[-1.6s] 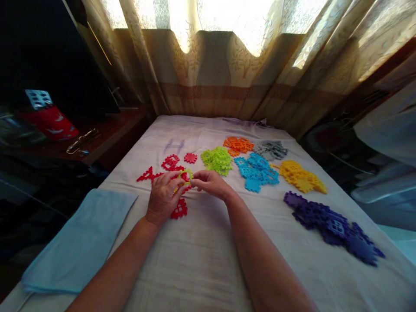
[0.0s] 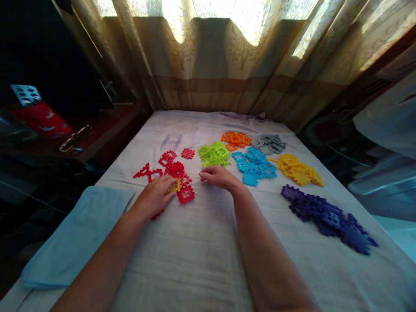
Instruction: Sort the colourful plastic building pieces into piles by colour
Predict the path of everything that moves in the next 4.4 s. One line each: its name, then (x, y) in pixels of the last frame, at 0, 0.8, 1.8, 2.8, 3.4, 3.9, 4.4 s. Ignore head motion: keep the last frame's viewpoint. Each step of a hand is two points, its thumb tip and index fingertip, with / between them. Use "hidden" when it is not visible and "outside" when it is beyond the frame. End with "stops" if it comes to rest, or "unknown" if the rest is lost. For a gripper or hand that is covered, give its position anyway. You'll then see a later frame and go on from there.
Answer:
yellow square piece: (175, 185) (189, 172) hidden hidden hidden hidden hidden
red square window piece: (186, 194) (186, 194) (186, 194) (186, 194) (207, 221) (241, 207) (242, 218)
red square window piece: (157, 214) (157, 214) (157, 214) (158, 219) (164, 236) (157, 239) (159, 228)
red triangle piece: (186, 180) (186, 180) (186, 180) (186, 180) (186, 180) (186, 180) (186, 212)
left hand: (175, 192)/(179, 183) (183, 184)/(187, 179) (156, 162)/(152, 158) (171, 177)/(176, 176) (179, 232)/(171, 199) (165, 242)/(160, 202) (166, 233)/(164, 205)
right hand: (199, 177)/(200, 180) (193, 174)/(185, 172) (266, 150)/(259, 149) (179, 176)/(179, 173) (201, 231)/(208, 215) (234, 208)/(245, 200) (186, 229)/(189, 222)

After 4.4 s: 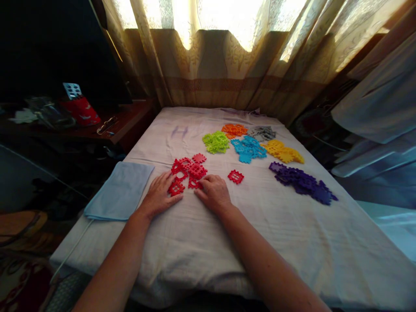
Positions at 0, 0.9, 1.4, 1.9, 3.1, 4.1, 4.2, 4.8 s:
red square window piece: (176, 186) (175, 189) (188, 187) (194, 186) (240, 175) hidden hidden hidden
red triangle piece: (194, 183) (234, 174) (234, 172) (234, 172) (234, 172) hidden hidden hidden
red perforated piece: (197, 171) (197, 171) (197, 171) (197, 171) (198, 169) (237, 175) stops
left hand: (180, 195)/(177, 175) (179, 196)/(174, 185) (189, 196)/(187, 180) (196, 194)/(195, 179) (199, 176)/(193, 164) (191, 176)/(189, 170) (194, 179)/(194, 172) (196, 178)/(197, 177)
right hand: (195, 190)/(197, 186) (238, 177)/(240, 177) (205, 185)/(203, 185) (200, 192)/(199, 188) (250, 171)/(248, 171) (244, 173)/(241, 174) stops

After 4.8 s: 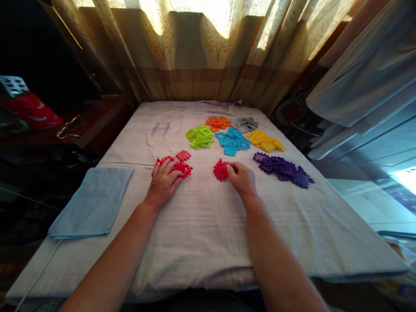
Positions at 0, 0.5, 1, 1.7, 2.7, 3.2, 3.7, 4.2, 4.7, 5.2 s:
red square frame piece: (183, 171) (199, 175) (224, 168) (224, 169) (224, 170) hidden hidden hidden hidden hidden
red triangle piece: hidden hidden hidden (157, 166) (151, 158) (196, 180) (236, 158) (229, 170) hidden hidden
left hand: (180, 177)/(182, 176) (193, 184)/(197, 181) (177, 175)/(180, 171) (157, 172)/(153, 166) (146, 165)/(143, 162) (189, 180)/(191, 179) (163, 169)/(163, 164) (168, 172)/(167, 164) (167, 171)/(168, 170) (170, 164)/(172, 162)
right hand: (227, 167)/(225, 169) (205, 175)/(203, 174) (204, 178)/(204, 167) (229, 171)/(231, 162) (231, 168)/(228, 166) (203, 178)/(199, 175) (245, 162)/(243, 161) (240, 166)/(240, 168) (244, 164)/(242, 165) (245, 163)/(242, 164)

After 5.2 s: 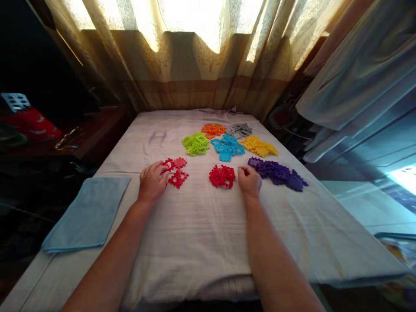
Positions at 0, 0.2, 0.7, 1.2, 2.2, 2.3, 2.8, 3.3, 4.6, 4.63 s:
red open frame piece: (168, 165) (200, 163) (217, 168) hidden hidden hidden hidden hidden hidden hidden
small solid red square piece: (180, 163) (180, 163) (180, 163) (181, 162) (207, 171) (207, 171) (207, 171) hidden hidden hidden
red lattice piece: (178, 178) (178, 178) (178, 178) (178, 178) (178, 178) (178, 178) (177, 178) (201, 179) (205, 179) (205, 179)
left hand: (166, 172)/(168, 169) (196, 170)/(198, 169) (214, 168)/(213, 168) (182, 166)/(177, 163) (194, 176)/(189, 168) (186, 181)/(180, 171) (175, 187)/(171, 177) (206, 187)/(200, 175) (208, 184)/(205, 180) (209, 184)/(206, 181)

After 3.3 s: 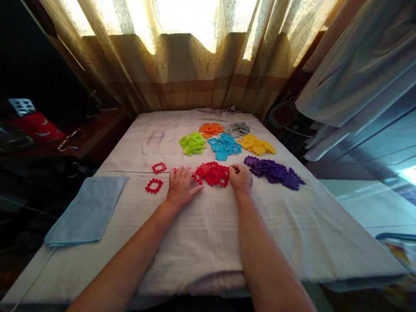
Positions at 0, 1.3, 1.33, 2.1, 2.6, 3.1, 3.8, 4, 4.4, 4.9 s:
red square frame piece: (154, 185) (154, 185) (154, 185) (153, 185) (187, 178) (203, 173) hidden hidden hidden hidden
red square frame piece: (159, 168) (159, 168) (159, 168) (159, 168) (159, 168) (159, 168) (165, 169) (190, 166) (207, 170) hidden
left hand: (201, 186)/(196, 174) (202, 183)/(200, 179) (203, 183)/(200, 179) (157, 187)/(149, 178) (190, 183)/(185, 170) (205, 177)/(200, 165) (166, 173)/(166, 170) (190, 171)/(190, 169) (195, 174)/(196, 172) (165, 180)/(167, 179)

